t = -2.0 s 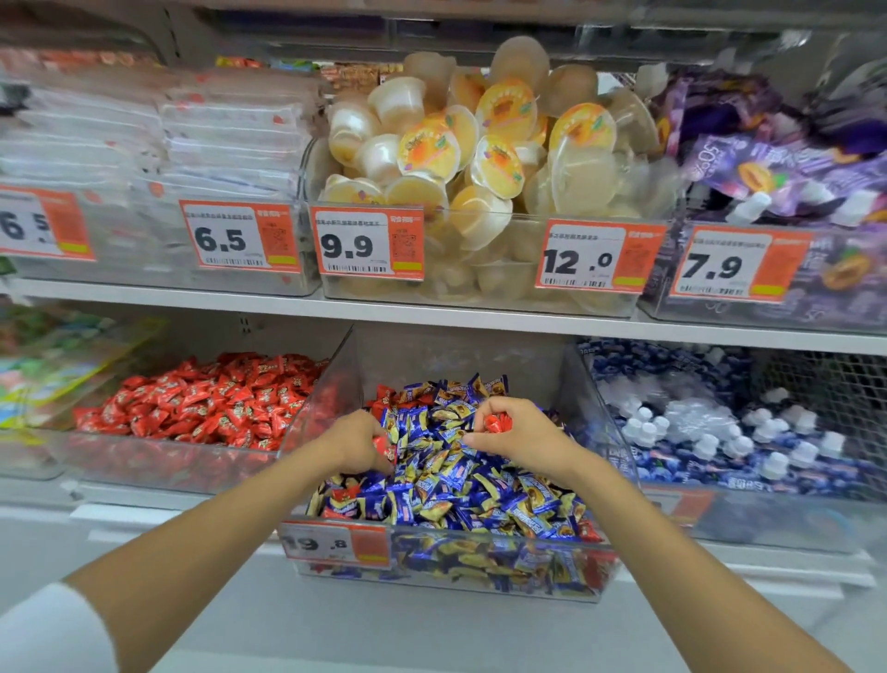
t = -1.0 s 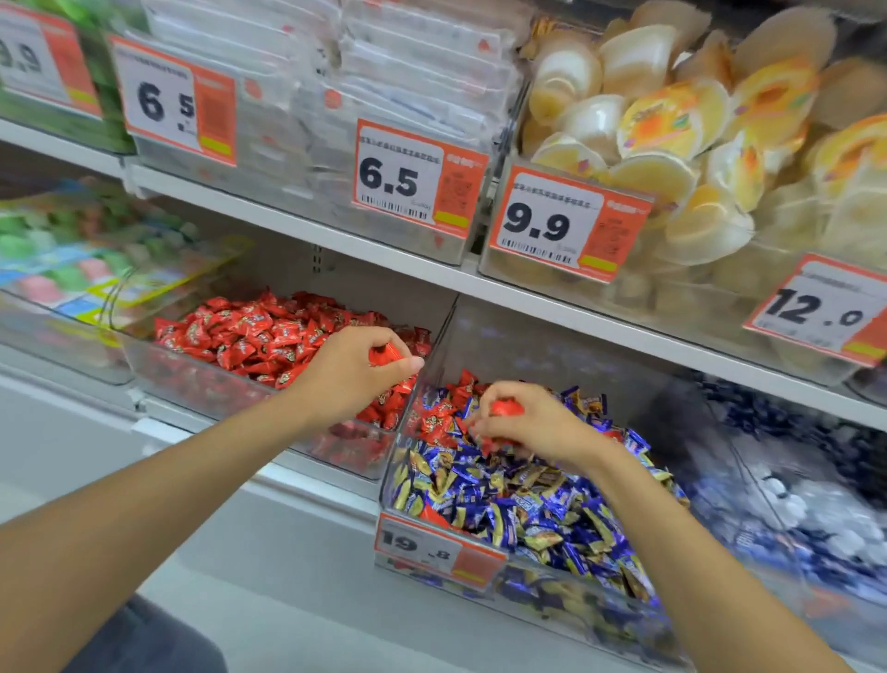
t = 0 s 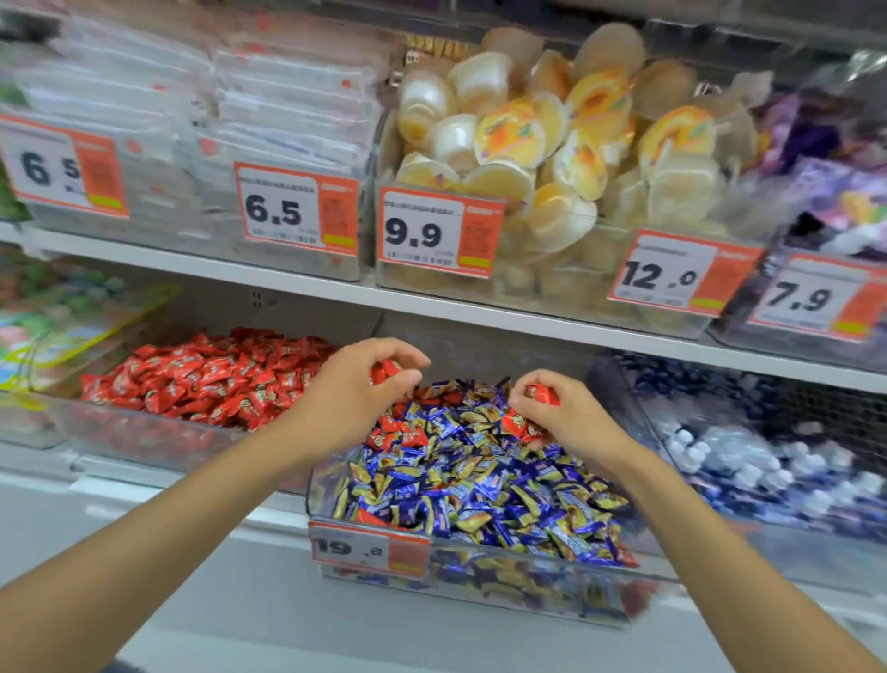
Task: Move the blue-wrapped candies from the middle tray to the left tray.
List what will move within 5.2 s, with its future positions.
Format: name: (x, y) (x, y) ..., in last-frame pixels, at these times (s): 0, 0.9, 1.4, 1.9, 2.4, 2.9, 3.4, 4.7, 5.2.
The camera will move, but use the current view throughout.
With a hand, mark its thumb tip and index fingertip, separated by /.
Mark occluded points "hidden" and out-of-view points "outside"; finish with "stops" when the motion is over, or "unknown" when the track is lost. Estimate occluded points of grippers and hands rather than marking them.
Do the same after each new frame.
handful of red-wrapped candies: (385, 370) (403, 397) (175, 334) hidden hidden hidden hidden hidden hidden
handful of red-wrapped candies: (534, 404) (519, 431) (260, 348) hidden hidden hidden hidden hidden hidden
handful of red-wrapped candies: hidden hidden hidden hidden (402, 427) (549, 406) (562, 416) (569, 437) (538, 408)
left hand: (417, 372)/(428, 367) (429, 406)/(412, 408) (205, 316)/(198, 322) (334, 403)/(357, 365) (341, 396)/(354, 366) (436, 388)/(445, 345) (483, 420)/(488, 403) (438, 422)/(450, 400) (432, 431)/(423, 402)
right hand: (508, 400)/(511, 402) (488, 417)/(489, 428) (225, 368)/(237, 329) (413, 394)/(401, 379) (391, 441)/(388, 424) (529, 411)/(518, 387) (537, 427)/(528, 401) (560, 426)/(560, 426) (524, 424)/(530, 410)

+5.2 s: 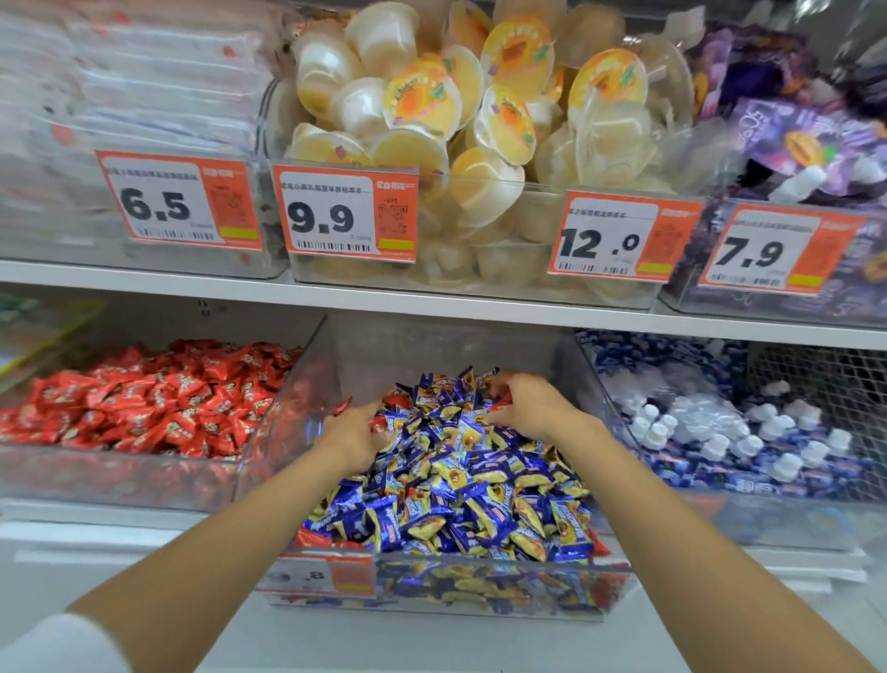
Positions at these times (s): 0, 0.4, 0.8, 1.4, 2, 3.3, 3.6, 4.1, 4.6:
handful of red-wrapped candies: (499, 395) (506, 393) (525, 381) (393, 373) (377, 390) (251, 375) hidden hidden hidden
handful of red-wrapped candies: (377, 422) (373, 429) (341, 400) (257, 377) (257, 386) (123, 386) hidden hidden hidden
few red-wrapped candies: hidden hidden hidden hidden hidden hidden hidden (340, 445) (354, 390)
left hand: (390, 431)/(380, 400) (383, 414)/(380, 423) (382, 396)/(357, 409) (295, 376)/(283, 373) (293, 381)/(287, 380) (115, 347)/(130, 367) (50, 317)/(89, 308) (258, 407)/(286, 365) (270, 405)/(292, 366)
right hand: (485, 414)/(492, 398) (485, 400)/(484, 405) (496, 381)/(508, 389) (367, 384)/(384, 384) (351, 396)/(348, 393) (210, 389)/(211, 379) (134, 388)/(164, 344) (335, 433)/(332, 414) (339, 398)/(345, 391)

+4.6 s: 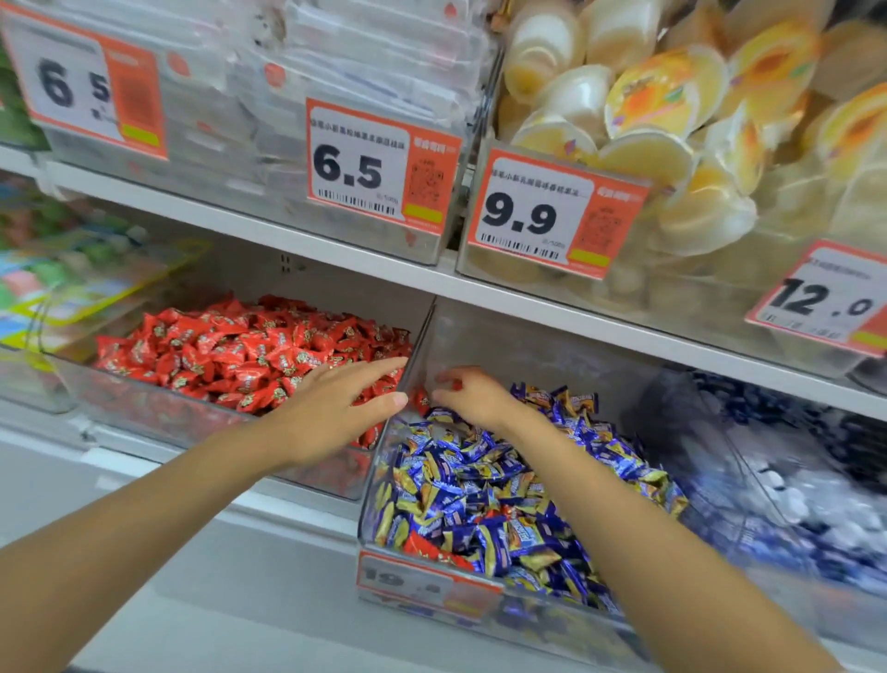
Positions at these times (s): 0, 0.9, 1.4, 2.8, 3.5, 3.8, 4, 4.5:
clear tray of blue-wrapped candies: (520, 500) (520, 500) (520, 500) (542, 485) (556, 499) stops
few red-wrapped candies: (449, 386) (359, 331) hidden hidden hidden hidden hidden hidden
handful of red-wrapped candies: hidden hidden hidden (581, 424) (590, 428) (601, 431) (607, 441) hidden
handful of red-wrapped candies: hidden hidden hidden (459, 429) (465, 426) (466, 440) (477, 434) (484, 443)
left hand: (408, 398)/(410, 353) (243, 361)/(260, 338) (418, 398)/(409, 346) (422, 404)/(416, 344) (464, 456)/(466, 405) (466, 460)/(471, 442) (480, 449)/(478, 434) (491, 458)/(497, 447)
right hand: (432, 391)/(434, 383) (354, 354)/(337, 320) (429, 540)/(406, 493) (570, 439)/(562, 401) (565, 427)/(581, 433) (571, 422)/(565, 425) (564, 439)/(583, 452) (534, 509)/(542, 507)

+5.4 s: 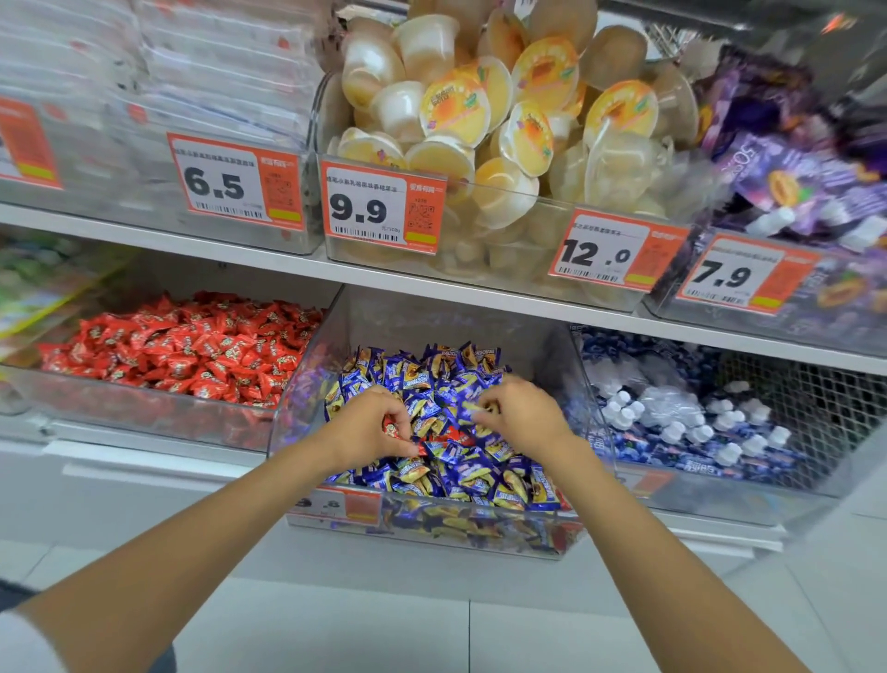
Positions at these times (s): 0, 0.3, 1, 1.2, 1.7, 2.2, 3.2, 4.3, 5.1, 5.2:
handful of red-wrapped candies: hidden (527, 396) (454, 402) (482, 390) (516, 392) (529, 397) (492, 420) (379, 357) hidden hidden
handful of red-wrapped candies: (395, 432) (410, 437) (371, 392) (401, 424) (397, 405) (459, 407) (440, 431) (244, 340) hidden hidden
left hand: (419, 452)/(410, 442) (425, 456)/(440, 429) (397, 394)/(400, 380) (417, 437)/(429, 425) (413, 422)/(396, 412) (479, 423)/(482, 414) (455, 443)/(446, 421) (272, 358)/(249, 350) (314, 394)/(332, 352) (390, 412)/(408, 373)
right hand: (468, 413)/(480, 415) (500, 396)/(502, 392) (450, 402)/(459, 385) (472, 394)/(480, 371) (500, 402)/(495, 402) (499, 397)/(501, 409) (471, 422)/(478, 429) (349, 364)/(347, 349) (502, 412)/(504, 390) (560, 443)/(567, 410)

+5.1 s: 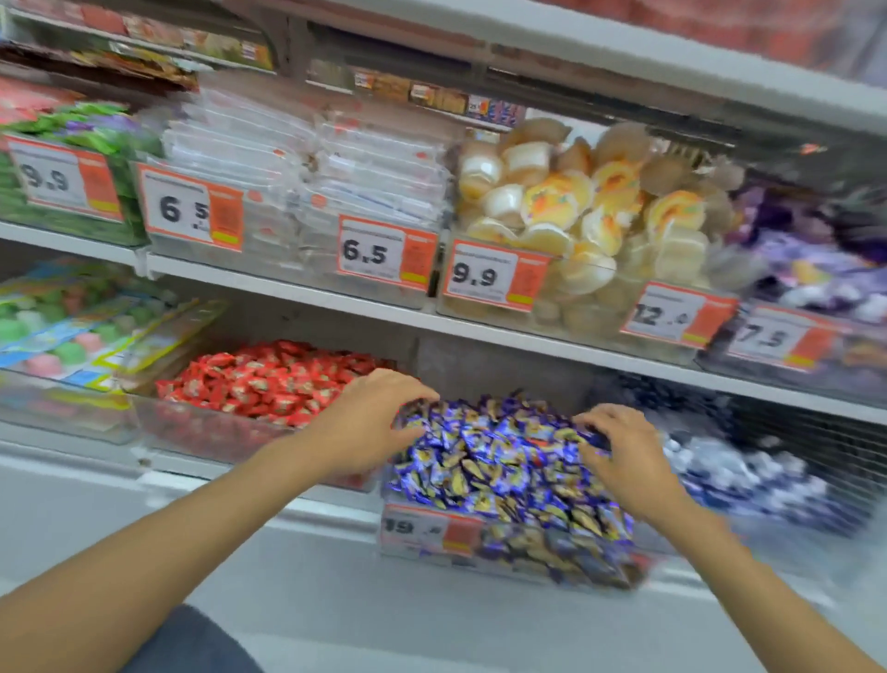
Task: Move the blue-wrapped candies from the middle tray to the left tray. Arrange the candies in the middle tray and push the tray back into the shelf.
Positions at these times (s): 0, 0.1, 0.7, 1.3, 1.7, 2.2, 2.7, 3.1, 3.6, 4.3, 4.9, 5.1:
handful of red-wrapped candies: hidden hidden hidden (528, 452) (516, 414) (461, 424) (449, 422) (499, 428) (613, 536) (553, 475) (501, 423) (497, 430)
left hand: (426, 428)/(438, 392) (491, 446)/(500, 413) (539, 461)/(535, 431) (539, 463)/(552, 439) (538, 430)/(534, 420) (480, 447)/(475, 435) (471, 436)/(466, 422) (509, 445)/(508, 428) (617, 546)/(621, 530) (568, 492)/(559, 465) (524, 447)/(508, 436) (520, 451)/(513, 452)
right hand: (580, 451)/(576, 433) (631, 483)/(632, 453) (633, 505)/(626, 456) (635, 507)/(657, 451) (638, 510)/(656, 452) (578, 496)/(591, 435) (474, 467)/(474, 421) (645, 495)/(651, 440) (648, 500)/(658, 448) (659, 501)/(663, 447) (601, 477)/(586, 441) (610, 498)/(589, 479)

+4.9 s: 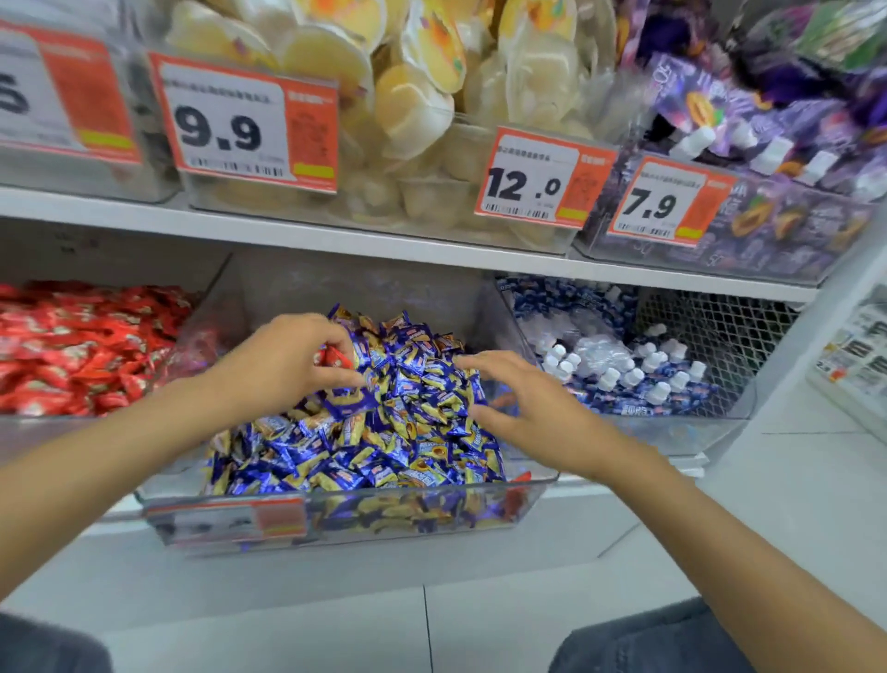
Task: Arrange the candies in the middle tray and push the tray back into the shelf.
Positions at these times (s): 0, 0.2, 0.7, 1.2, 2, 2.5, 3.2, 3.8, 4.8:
clear tray of blue-wrapped candies: (353, 416) (353, 416) (353, 416) (353, 416) (353, 416) (372, 421) (369, 425) (349, 426) (349, 426)
handful of red-wrapped candies: (334, 358) (326, 369) (501, 450) (362, 381) hidden hidden hidden hidden hidden
red-wrapped candy: hidden hidden hidden hidden hidden hidden hidden (401, 338) (569, 380)
left hand: (368, 384)/(346, 374) (361, 391)/(350, 393) (532, 484)/(523, 493) (391, 388)/(394, 398) (352, 360)/(357, 309) (463, 416)/(463, 368) (408, 370)/(410, 335) (337, 401)/(354, 382) (445, 352)/(452, 341)
right hand: (465, 406)/(446, 364) (477, 429)/(455, 408) (571, 437)/(566, 395) (513, 427)/(512, 383) (512, 420)/(528, 360) (512, 424)/(536, 357) (510, 429)/(538, 357) (402, 336)/(388, 317) (542, 385)/(549, 366)

